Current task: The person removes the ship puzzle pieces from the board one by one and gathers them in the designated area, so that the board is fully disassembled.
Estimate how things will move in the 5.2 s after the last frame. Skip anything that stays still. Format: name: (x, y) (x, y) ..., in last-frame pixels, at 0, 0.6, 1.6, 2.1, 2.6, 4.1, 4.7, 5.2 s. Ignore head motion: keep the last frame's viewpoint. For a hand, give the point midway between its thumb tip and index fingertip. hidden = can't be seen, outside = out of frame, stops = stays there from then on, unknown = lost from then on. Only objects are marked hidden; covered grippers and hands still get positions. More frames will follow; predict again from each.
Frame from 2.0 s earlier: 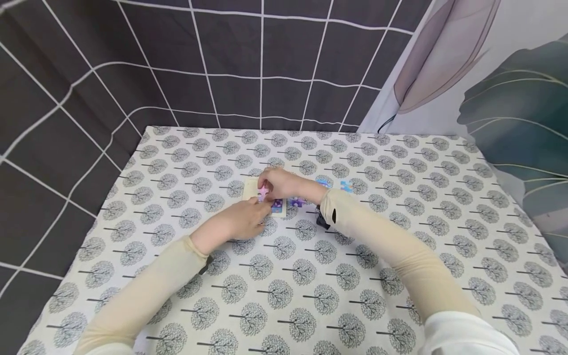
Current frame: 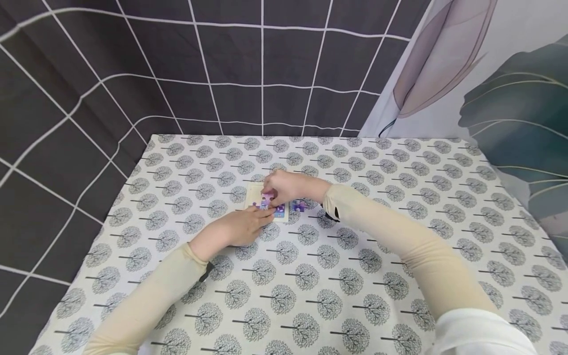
pink puzzle piece: (266, 199) (267, 199) (313, 197) (328, 200) (327, 206) (327, 205) (325, 210) (325, 210)
right hand: (268, 201) (270, 203) (314, 202) (331, 203) (329, 208) (327, 203) (308, 201) (292, 201)

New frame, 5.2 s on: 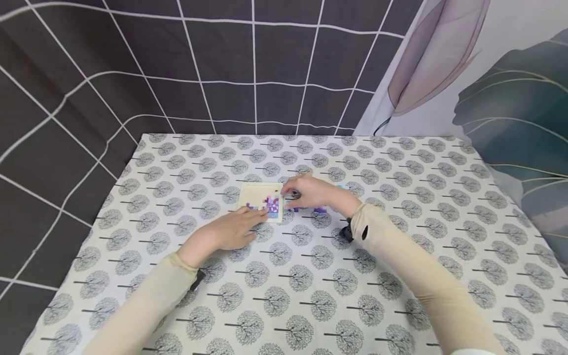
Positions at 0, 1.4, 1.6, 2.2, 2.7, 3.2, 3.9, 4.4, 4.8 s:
purple and magenta puzzle piece: (272, 202) (270, 201) (270, 201) (272, 200) (272, 201) (281, 200) (308, 211) (330, 211) (344, 207)
right hand: (286, 201) (272, 204) (272, 205) (273, 204) (274, 204) (282, 204) (308, 214) (332, 214) (344, 209)

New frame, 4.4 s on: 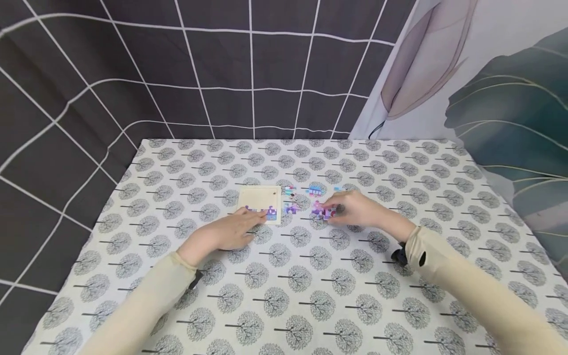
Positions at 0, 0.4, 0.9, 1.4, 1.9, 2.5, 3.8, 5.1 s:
purple and magenta puzzle piece: (327, 212) (340, 208) (345, 208) (344, 210) (345, 210) (345, 211) hidden (341, 209)
right hand: (329, 215) (341, 210) (348, 210) (346, 212) (346, 213) (347, 214) (304, 204) (248, 206)

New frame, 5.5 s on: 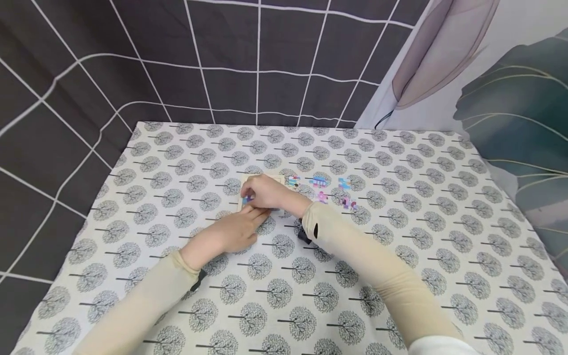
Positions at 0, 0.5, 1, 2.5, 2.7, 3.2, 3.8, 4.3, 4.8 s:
blue and purple corner puzzle piece: (247, 199) (246, 201) (247, 200) (248, 200) (249, 199) (249, 200) (253, 197) (264, 199) (282, 204)
right hand: (246, 202) (247, 203) (247, 203) (248, 205) (248, 205) (248, 207) (253, 201) (265, 201) (281, 209)

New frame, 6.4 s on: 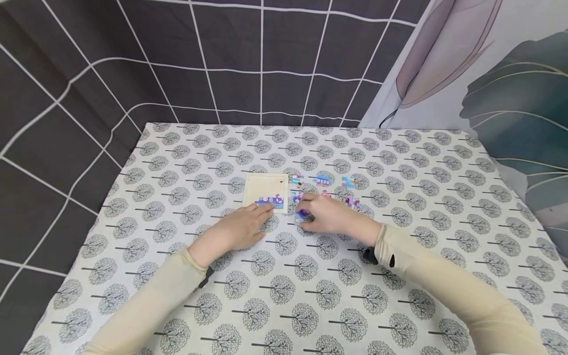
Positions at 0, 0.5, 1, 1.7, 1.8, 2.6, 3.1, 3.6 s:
right hand: (301, 220) (301, 220) (298, 207) (281, 195) (277, 195) (266, 200) stops

